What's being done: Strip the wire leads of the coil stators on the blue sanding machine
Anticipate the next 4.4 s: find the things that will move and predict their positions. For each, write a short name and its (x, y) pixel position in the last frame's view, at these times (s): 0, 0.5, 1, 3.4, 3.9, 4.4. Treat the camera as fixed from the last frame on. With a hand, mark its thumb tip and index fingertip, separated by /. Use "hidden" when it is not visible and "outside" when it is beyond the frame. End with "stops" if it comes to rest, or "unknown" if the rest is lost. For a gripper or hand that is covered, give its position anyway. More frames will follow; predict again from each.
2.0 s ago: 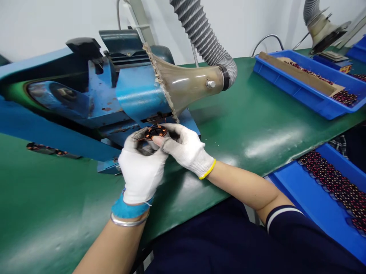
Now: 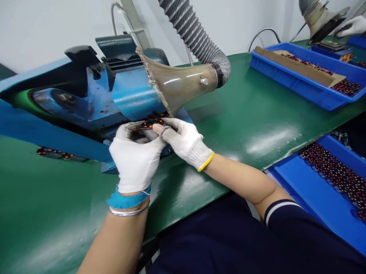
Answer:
round copper-wound stator with wire leads: (152, 124) (160, 144) (151, 138) hidden hidden hidden
round copper-wound stator with wire leads: hidden hidden hidden hidden (153, 159) (162, 143)
left hand: (169, 126)/(147, 125) (174, 146)/(154, 137) (166, 136)/(141, 133) unknown
right hand: (133, 131)/(150, 125) (143, 140)/(161, 134) (135, 153)/(146, 135) (144, 196)/(132, 156) (145, 189)/(132, 147) (146, 162)/(154, 132)

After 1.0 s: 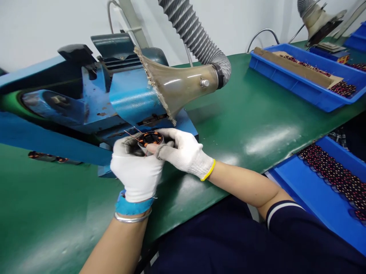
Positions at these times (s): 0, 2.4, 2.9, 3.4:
round copper-wound stator with wire leads: hidden hidden (152, 163) (161, 146)
right hand: (134, 157)/(145, 138) (144, 201)/(131, 160) (144, 194)/(130, 150) (146, 166)/(153, 134)

